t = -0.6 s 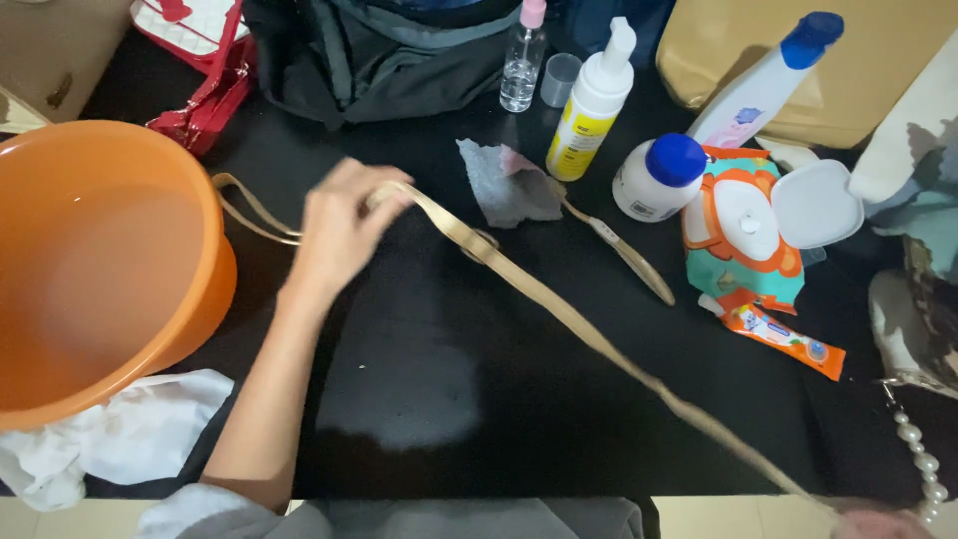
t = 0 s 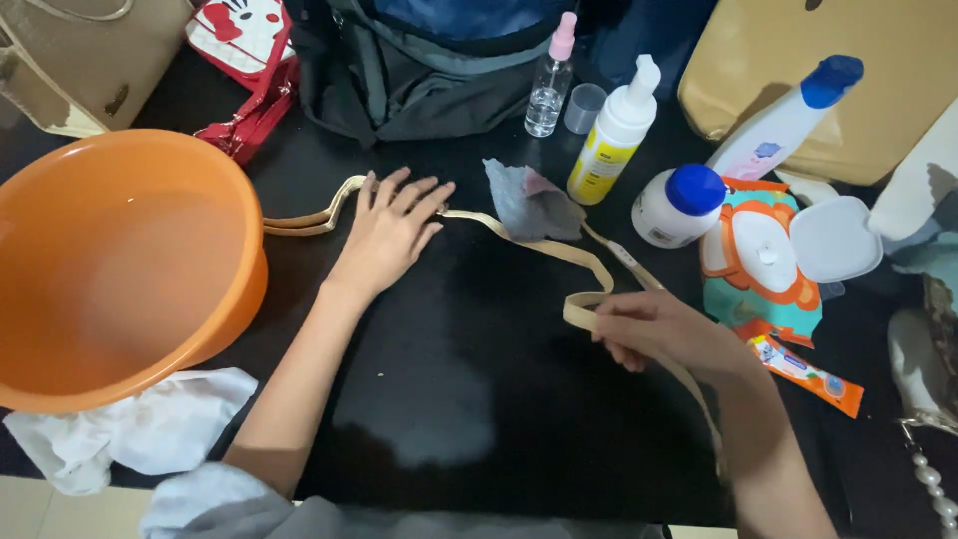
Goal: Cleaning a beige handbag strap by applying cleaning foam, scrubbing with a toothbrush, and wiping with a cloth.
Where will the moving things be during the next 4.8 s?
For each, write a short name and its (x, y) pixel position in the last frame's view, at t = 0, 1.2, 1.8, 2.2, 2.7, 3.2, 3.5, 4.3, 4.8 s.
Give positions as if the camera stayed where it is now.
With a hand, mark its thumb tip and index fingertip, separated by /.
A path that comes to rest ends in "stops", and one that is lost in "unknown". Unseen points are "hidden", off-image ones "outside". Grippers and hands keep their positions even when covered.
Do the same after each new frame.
beige handbag strap: (576, 258) (516, 258) (528, 247) (534, 248) (527, 277) (475, 245) (441, 235) (444, 236) (514, 244)
white and yellow foam pump bottle: (614, 139) (614, 139) (614, 139) (614, 139) (646, 142) (525, 254) (517, 277) (514, 285) (593, 279)
left hand: (434, 222)/(449, 187) (358, 216)/(363, 174) (404, 227)/(394, 186) (471, 261)/(467, 221) (465, 284)/(462, 274) (370, 227)/(383, 217) stops
right hand: (599, 327)/(602, 348) (695, 378)/(693, 368) (717, 366)/(728, 331) (594, 170)/(679, 80) (607, 147)/(671, 97) (489, 268)/(467, 161) (468, 282)/(453, 200) (461, 281)/(461, 217) (535, 285)/(533, 205)

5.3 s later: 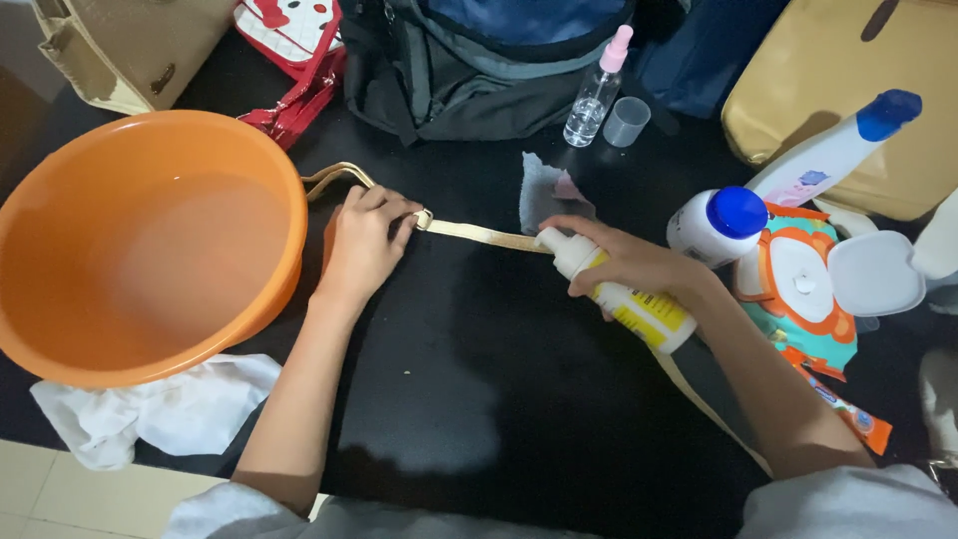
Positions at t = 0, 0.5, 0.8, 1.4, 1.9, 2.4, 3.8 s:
beige handbag strap: (531, 244) (479, 235) (454, 231) (498, 240) (500, 242) (546, 250) (545, 287)
white and yellow foam pump bottle: (620, 290) (557, 280) (521, 285) (568, 293) (572, 302) (615, 269) (716, 398)
right hand: (571, 293)/(559, 224) (498, 278)/(496, 206) (467, 281)/(468, 215) (508, 290)/(518, 217) (519, 292)/(526, 227) (562, 262)/(573, 189) (677, 372)/(626, 310)

